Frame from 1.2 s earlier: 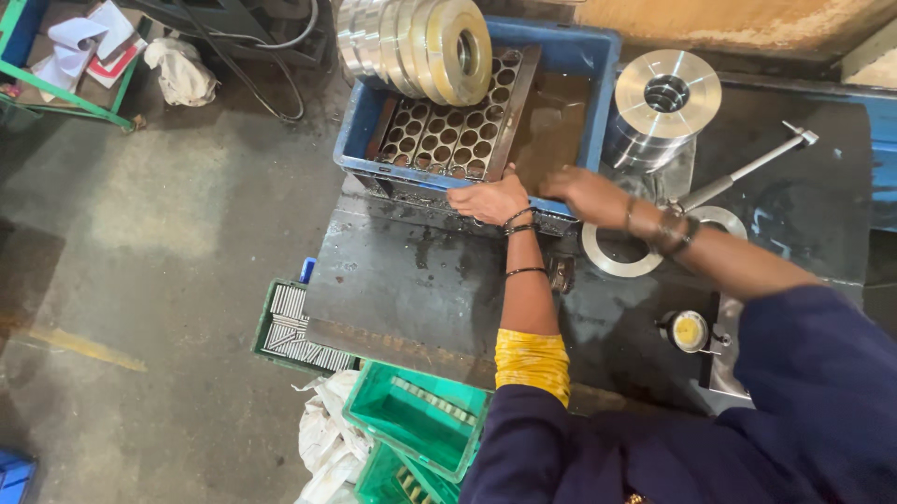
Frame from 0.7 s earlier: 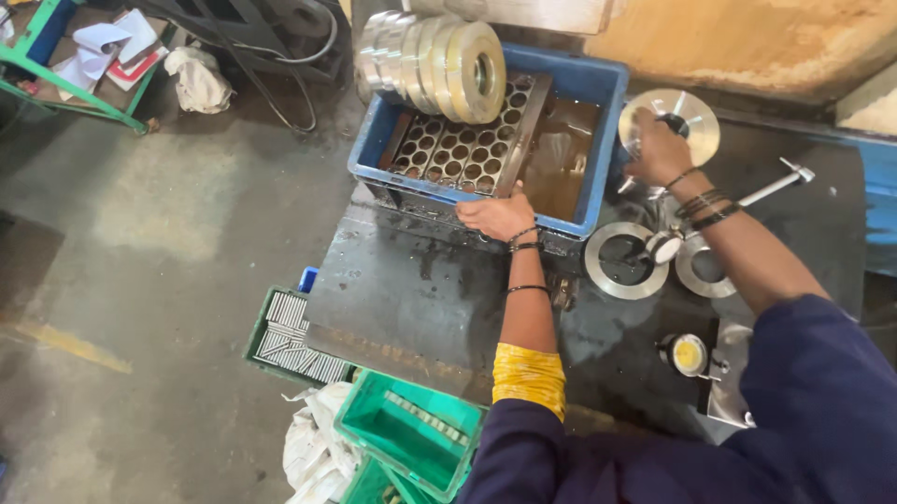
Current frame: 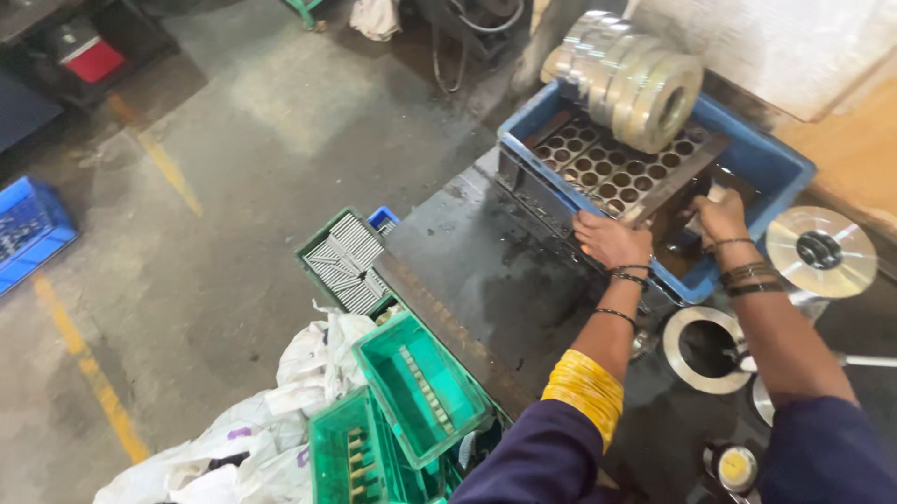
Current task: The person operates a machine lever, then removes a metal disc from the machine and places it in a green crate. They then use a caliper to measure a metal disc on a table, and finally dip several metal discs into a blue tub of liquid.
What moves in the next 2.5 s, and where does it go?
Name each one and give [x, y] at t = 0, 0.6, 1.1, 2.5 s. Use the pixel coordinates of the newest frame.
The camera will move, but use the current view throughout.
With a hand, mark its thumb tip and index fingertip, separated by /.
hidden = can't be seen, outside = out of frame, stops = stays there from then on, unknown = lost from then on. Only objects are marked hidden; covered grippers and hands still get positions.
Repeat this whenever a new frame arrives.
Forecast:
shiny metal disc with center hole: [709, 207] [708, 212] [705, 212] [670, 119]
left hand: [645, 218]/[577, 208] [649, 218]/[583, 206] [649, 219]/[583, 208] [624, 231]/[551, 218]
right hand: [686, 188]/[698, 174] [678, 200]/[712, 181] [672, 206]/[711, 176] [658, 89]/[683, 66]

